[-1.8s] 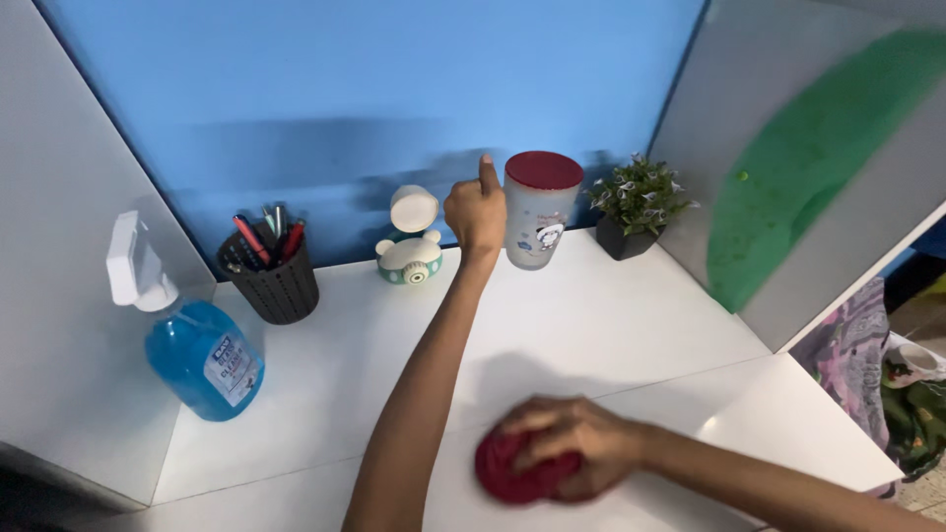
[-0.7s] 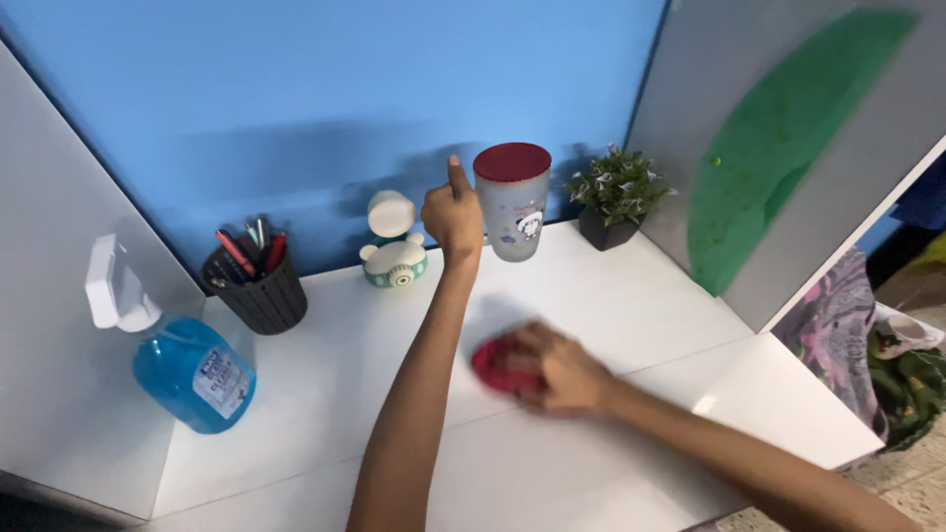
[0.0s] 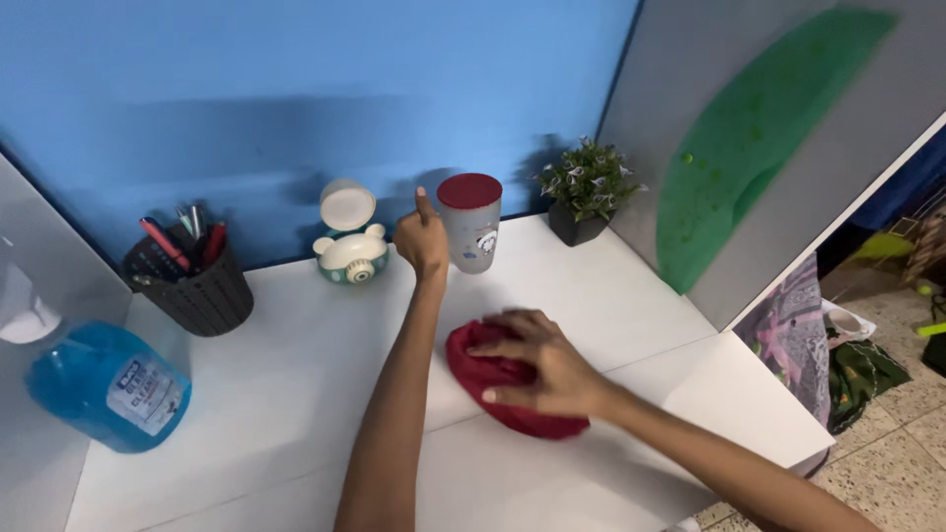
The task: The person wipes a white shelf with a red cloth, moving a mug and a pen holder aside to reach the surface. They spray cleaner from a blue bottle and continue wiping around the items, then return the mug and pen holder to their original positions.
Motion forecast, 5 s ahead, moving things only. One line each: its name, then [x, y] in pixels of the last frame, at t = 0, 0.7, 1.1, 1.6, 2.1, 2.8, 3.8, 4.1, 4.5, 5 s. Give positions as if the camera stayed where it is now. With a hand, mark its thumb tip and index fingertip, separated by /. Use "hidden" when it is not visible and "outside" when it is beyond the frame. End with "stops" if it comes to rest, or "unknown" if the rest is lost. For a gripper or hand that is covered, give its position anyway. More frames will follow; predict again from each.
frosted mug with red lid: [470, 222] [468, 223] [479, 229] [485, 220] [472, 233] [471, 225] [472, 232] [459, 242] stops
small plant in black pot: [584, 194] [588, 200] [579, 208] [575, 219] stops
bear-shaped desk lamp: [350, 250] [350, 250] [350, 250] [350, 250] [350, 250] [354, 257] [350, 277] stops
dark pen holder with pens: [192, 281] [192, 281] [192, 281] [192, 281] [192, 281] [192, 281] [192, 281] [165, 287] [217, 260] [189, 315]
left hand: [422, 191]/[439, 228] [425, 200]/[438, 237] [443, 200]/[450, 233] [423, 261]/[417, 257] [422, 303]/[415, 297] [384, 279]/[321, 235] [285, 292]/[159, 319] [241, 296]/[117, 309] [288, 269]/[191, 261] [297, 288]/[198, 263]
right hand: [496, 390]/[484, 350] [554, 236]/[610, 220] [551, 253]/[606, 228] [487, 246]/[544, 197] [454, 253]/[504, 228] [460, 260]/[498, 231] [475, 270]/[522, 230] [477, 287]/[509, 254] [478, 277]/[516, 243] [480, 283]/[514, 245]

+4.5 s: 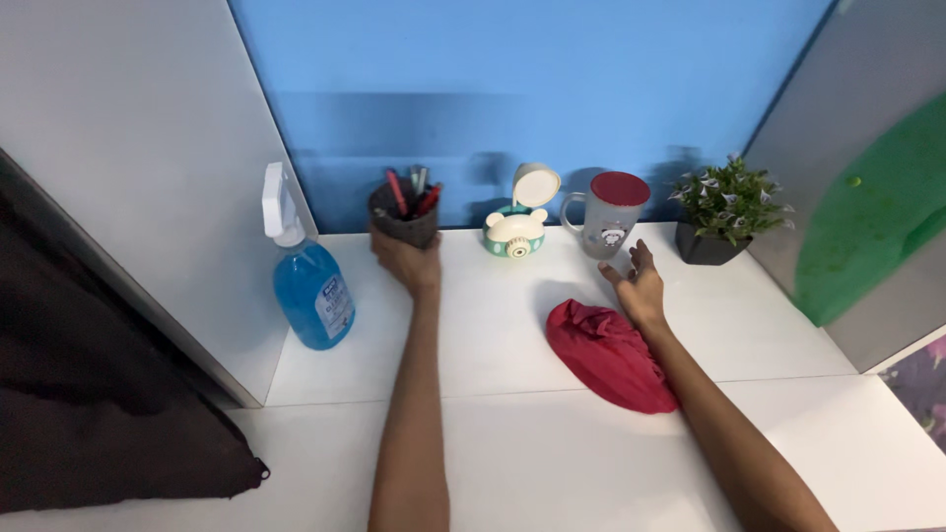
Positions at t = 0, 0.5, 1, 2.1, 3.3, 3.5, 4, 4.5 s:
red cloth: [609, 355] [609, 355] [609, 355] [609, 355] [580, 365] [575, 365] [655, 340] [733, 334]
dark pen holder with pens: [405, 216] [419, 237] stops
blue spray bottle: [309, 287] [309, 287] [285, 295] [442, 319] [469, 319] [345, 375] [301, 442] [402, 438]
left hand: [439, 235]/[372, 217] [453, 250]/[392, 217] [325, 309]/[241, 287] [473, 345]/[421, 302] [492, 354]/[456, 300] [381, 410]/[324, 354] [314, 433]/[267, 379] [472, 423]/[518, 387]
right hand: [602, 268]/[642, 242] [603, 273]/[641, 244] [597, 280]/[602, 269] [424, 279]/[451, 250] [570, 389]/[568, 350] [568, 389]/[567, 351] [651, 360]/[644, 324] [728, 346]/[737, 312]

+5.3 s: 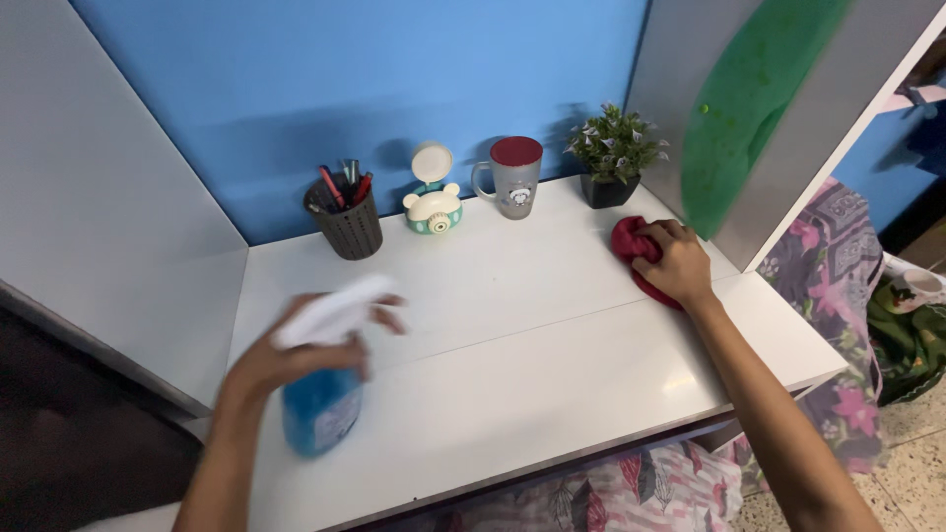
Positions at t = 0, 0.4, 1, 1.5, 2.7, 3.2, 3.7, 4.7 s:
red cloth: [646, 256] [562, 252] [464, 274] [658, 264] [496, 342] [493, 340] [492, 341] [570, 252]
blue spray bottle: [325, 390] [203, 454] [192, 416] [193, 422] [192, 411] stops
left hand: [360, 364]/[392, 301] [176, 392]/[109, 347] [243, 401]/[105, 414] [250, 419]/[134, 432] [529, 317]/[517, 301] [524, 314]/[512, 299] [524, 310]/[512, 299] [405, 269]/[398, 256]
right hand: [637, 263]/[640, 232] [544, 263]/[550, 239] [457, 284]/[455, 265] [629, 267]/[653, 250] unknown

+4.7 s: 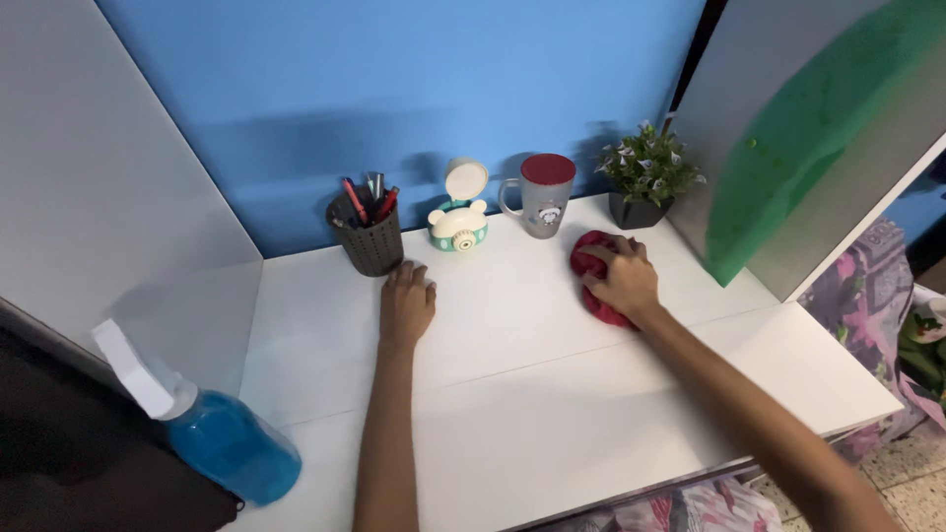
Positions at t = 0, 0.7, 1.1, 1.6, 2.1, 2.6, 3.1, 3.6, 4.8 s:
red cloth: [602, 278] [591, 355] [553, 310] [541, 331] [419, 386] [333, 280] [302, 333] [436, 466] [515, 282]
left hand: [430, 286]/[424, 272] [423, 291]/[427, 279] [420, 286]/[424, 273] [429, 276]/[429, 274] [472, 255]/[473, 250] [440, 212]/[441, 196] [455, 206]/[453, 205] [432, 256]/[436, 252] [427, 283]/[412, 268]
right hand: [579, 285]/[576, 256] [592, 371]/[565, 350] [528, 328]/[513, 306] [544, 355]/[521, 330] [410, 405]/[387, 381] [295, 283]/[291, 252] [294, 354]/[264, 338] [425, 519]/[388, 509] [513, 300]/[506, 263]

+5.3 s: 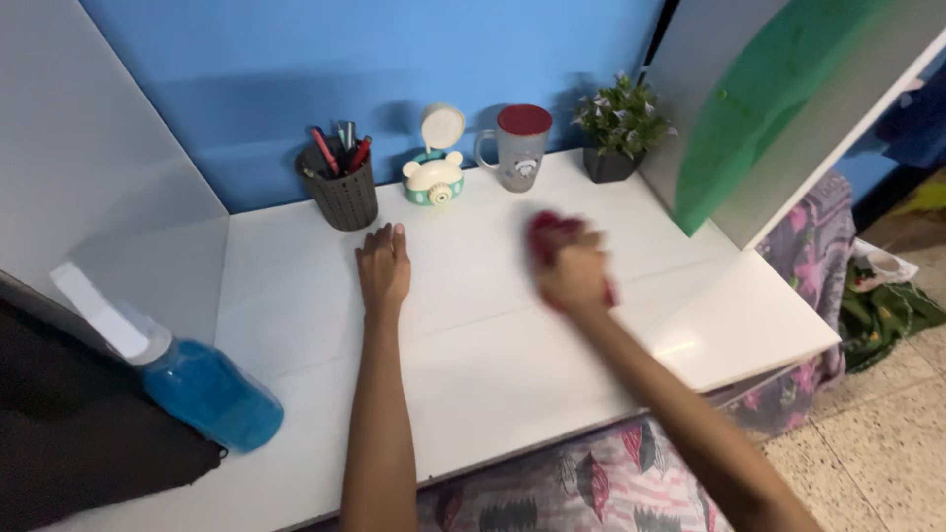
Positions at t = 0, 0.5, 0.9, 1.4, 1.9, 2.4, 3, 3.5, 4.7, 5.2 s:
red cloth: [565, 257] [556, 280] [595, 273] [642, 299] [738, 258] [853, 390] [564, 232] [523, 233] [570, 234] [430, 256]
left hand: [399, 235]/[394, 232] [385, 231]/[389, 237] [408, 240]/[401, 241] [406, 242]/[402, 241] [408, 241]/[403, 242] [414, 243]/[402, 243] [410, 238]/[400, 240] [401, 240]/[393, 238] [406, 235]/[399, 235] [368, 229]/[376, 225]
right hand: [545, 269]/[546, 238] [547, 296]/[549, 257] [574, 284]/[577, 250] [626, 310]/[625, 273] [708, 244]/[710, 224] [806, 358]/[825, 346] [538, 237]/[555, 210] [509, 246]/[516, 215] [546, 233]/[557, 210] [418, 265]/[423, 230]

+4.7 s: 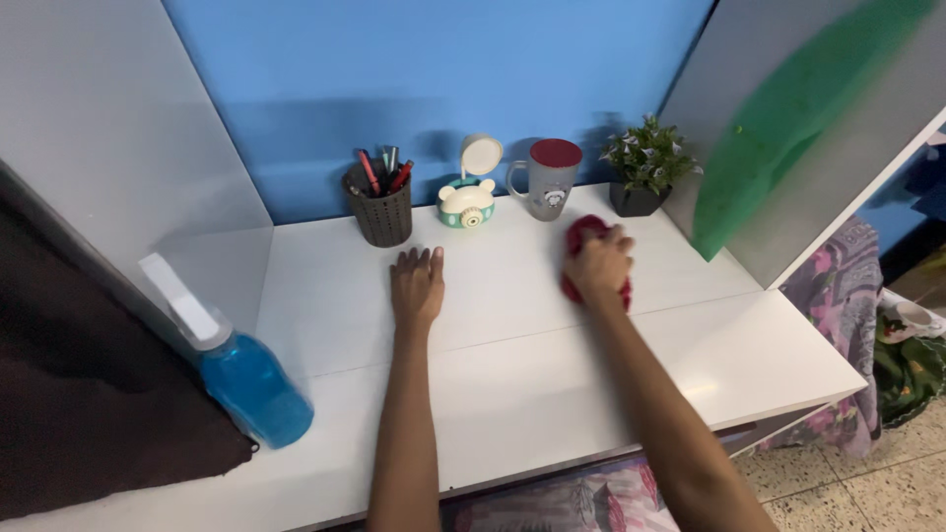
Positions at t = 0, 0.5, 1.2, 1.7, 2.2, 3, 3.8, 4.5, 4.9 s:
red cloth: [594, 260] [457, 275] [464, 282] [484, 273] [578, 270] [615, 285] [432, 300] [496, 271] [567, 252]
left hand: [436, 253]/[428, 253] [401, 246]/[407, 243] [410, 242]/[413, 246] [412, 251]/[412, 265] [419, 252]/[416, 255] [390, 259]/[389, 264] [390, 258]/[390, 271] [457, 266]/[444, 243] [452, 261]/[443, 239]
right hand: [571, 258]/[583, 236] [445, 282]/[452, 250] [441, 289]/[455, 265] [471, 284]/[489, 256] [558, 274]/[575, 252] [598, 292]/[611, 265] [417, 311]/[434, 285] [479, 275]/[488, 251] [549, 259]/[556, 231]

